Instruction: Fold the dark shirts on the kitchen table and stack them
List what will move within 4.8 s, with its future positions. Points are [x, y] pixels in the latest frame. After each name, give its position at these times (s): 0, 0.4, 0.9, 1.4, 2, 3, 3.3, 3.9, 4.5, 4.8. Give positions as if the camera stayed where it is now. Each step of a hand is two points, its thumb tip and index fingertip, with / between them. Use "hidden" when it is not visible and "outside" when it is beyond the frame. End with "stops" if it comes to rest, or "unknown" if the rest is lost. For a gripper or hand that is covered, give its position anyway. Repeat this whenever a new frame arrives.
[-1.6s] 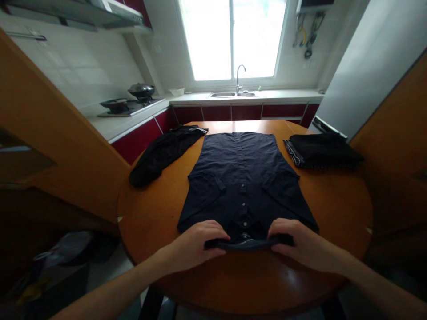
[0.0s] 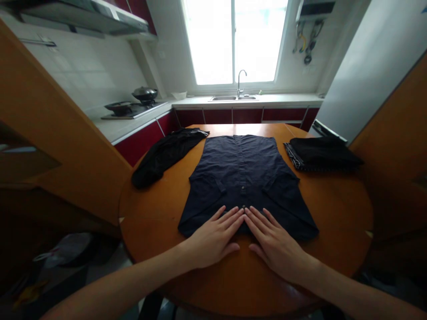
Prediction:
left hand: [239, 247]/[250, 217] [236, 247]/[249, 224] [237, 234]/[250, 224] [232, 255]/[247, 228] [224, 218]/[225, 204] [226, 209]/[227, 199] [225, 229]/[226, 225] [225, 215]/[228, 209] [237, 251]/[246, 219] [224, 249]/[233, 217]
right hand: [255, 240]/[242, 216] [258, 250]/[245, 222] [258, 244]/[246, 219] [262, 252]/[249, 227] [265, 214]/[261, 202] [267, 205]/[260, 194] [269, 226]/[262, 221] [268, 218]/[262, 210] [259, 251]/[249, 220] [268, 250]/[258, 220]

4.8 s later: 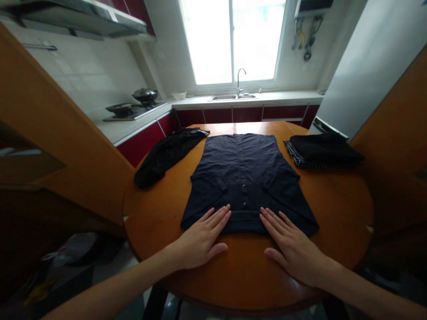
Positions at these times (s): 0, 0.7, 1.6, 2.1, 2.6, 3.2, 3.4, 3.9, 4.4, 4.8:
left hand: [225, 246]/[234, 214] [221, 214]/[224, 201] [237, 238]/[250, 215] [239, 247]/[251, 219] [242, 255]/[247, 218] [217, 251]/[217, 218] [229, 247]/[232, 214] [246, 257]/[253, 221] [244, 254]/[254, 226] [241, 251]/[248, 219]
right hand: [269, 246]/[258, 217] [269, 213]/[264, 203] [255, 241]/[243, 213] [258, 242]/[249, 213] [275, 240]/[270, 212] [276, 239]/[270, 211] [269, 239]/[266, 208] [256, 255]/[246, 221] [266, 249]/[257, 220] [275, 248]/[268, 219]

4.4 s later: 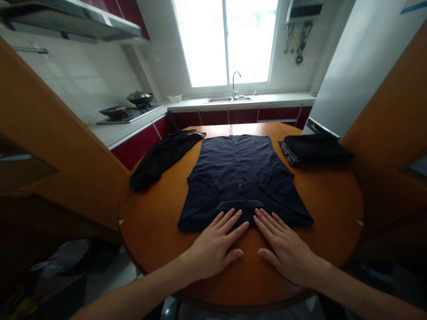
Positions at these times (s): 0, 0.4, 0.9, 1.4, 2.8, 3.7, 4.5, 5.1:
left hand: [241, 253]/[250, 224] [238, 250]/[244, 218] [212, 249]/[215, 220] [190, 237]/[201, 217] [186, 237]/[201, 233] [198, 178]/[199, 181] [207, 168]/[206, 168] [209, 166]/[206, 166]
right hand: [262, 247]/[253, 219] [271, 245]/[264, 217] [288, 245]/[283, 217] [299, 230]/[286, 212] [308, 231]/[290, 224] [278, 171]/[281, 177] [269, 164]/[270, 167] [266, 160]/[266, 163]

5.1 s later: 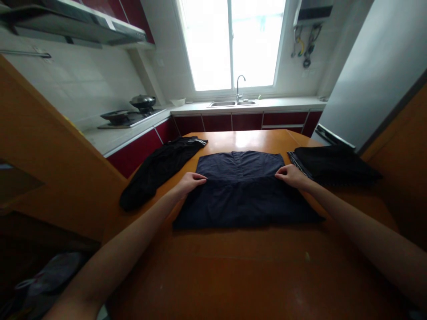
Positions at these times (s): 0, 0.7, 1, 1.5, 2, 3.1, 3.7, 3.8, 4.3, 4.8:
navy button-up shirt: [243, 188] [245, 186] [243, 189] [244, 190] [245, 207] [248, 216] [247, 214] [249, 212] [245, 220] [245, 220]
left hand: [210, 181]/[208, 180] [244, 200]/[245, 184] [216, 192]/[214, 179] [195, 234]/[214, 217] [171, 253]/[198, 238] [203, 196]/[199, 199] [212, 195]/[214, 186] [227, 204]/[231, 189] [226, 214]/[223, 195] [249, 266]/[255, 232]
right hand: [275, 175]/[275, 178] [249, 194]/[248, 181] [273, 189]/[277, 177] [295, 224]/[277, 208] [317, 253]/[288, 236] [286, 197]/[289, 200] [281, 193]/[279, 187] [270, 197]/[266, 185] [272, 214]/[277, 196] [253, 257]/[248, 226]

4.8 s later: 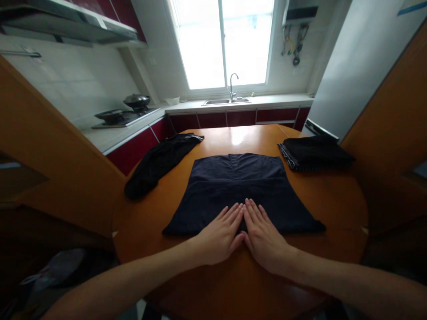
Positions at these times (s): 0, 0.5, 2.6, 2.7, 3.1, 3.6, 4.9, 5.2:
navy button-up shirt: [240, 190] [240, 190] [240, 190] [240, 190] [233, 200] [236, 202] stops
left hand: [242, 234]/[247, 207] [235, 255]/[245, 229] [179, 234]/[178, 212] [165, 229]/[165, 211] [157, 232]/[156, 234] [161, 240]/[156, 248] [203, 168]/[199, 162] [202, 169]/[198, 163]
right hand: [246, 228]/[242, 204] [278, 239]/[278, 211] unknown

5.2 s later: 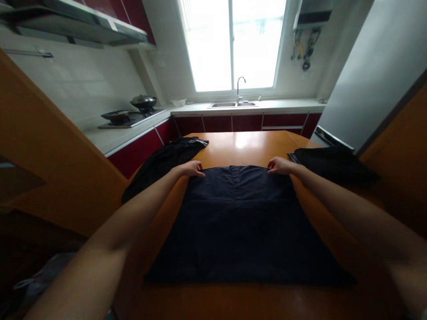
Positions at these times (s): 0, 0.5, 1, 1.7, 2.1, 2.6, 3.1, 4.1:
navy button-up shirt: [242, 220] [241, 221] [241, 214] [241, 221] [243, 223] [242, 219] [245, 232] [245, 237]
right hand: [266, 174]/[268, 169] [261, 171]/[266, 169] [270, 162]/[274, 161] [270, 173]/[278, 169] [267, 172]/[275, 170] [273, 162]/[274, 160] [305, 201]/[299, 202] [295, 251]/[282, 247]

